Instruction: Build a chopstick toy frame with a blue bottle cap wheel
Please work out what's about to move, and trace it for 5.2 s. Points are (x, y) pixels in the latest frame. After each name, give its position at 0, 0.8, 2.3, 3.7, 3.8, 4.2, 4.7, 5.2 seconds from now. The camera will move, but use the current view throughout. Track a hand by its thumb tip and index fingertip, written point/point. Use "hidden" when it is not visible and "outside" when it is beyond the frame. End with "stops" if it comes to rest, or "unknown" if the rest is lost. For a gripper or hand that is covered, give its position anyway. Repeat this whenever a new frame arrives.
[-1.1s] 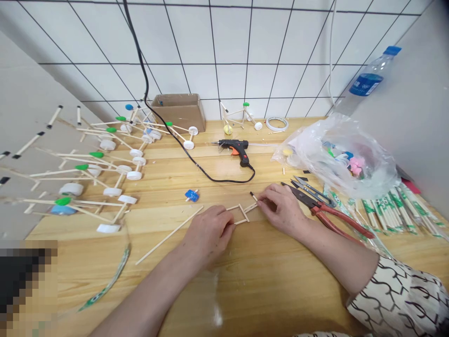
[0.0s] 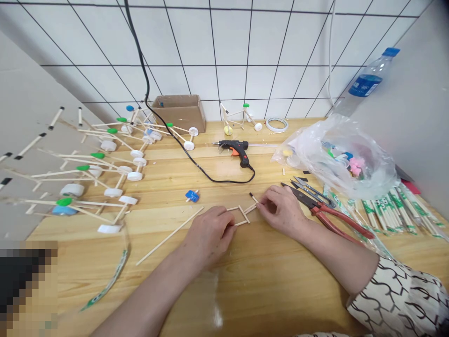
left hand: (232, 224)/(231, 231) (220, 222)/(223, 229) (218, 211)/(221, 216) (219, 211)/(223, 215) (219, 210)/(223, 215) (220, 209)/(224, 214) (221, 209)/(223, 213) (227, 226)/(226, 231)
right hand: (259, 203)/(262, 207) (255, 210)/(252, 209) (253, 207)/(252, 209) (253, 208)/(249, 210) stops

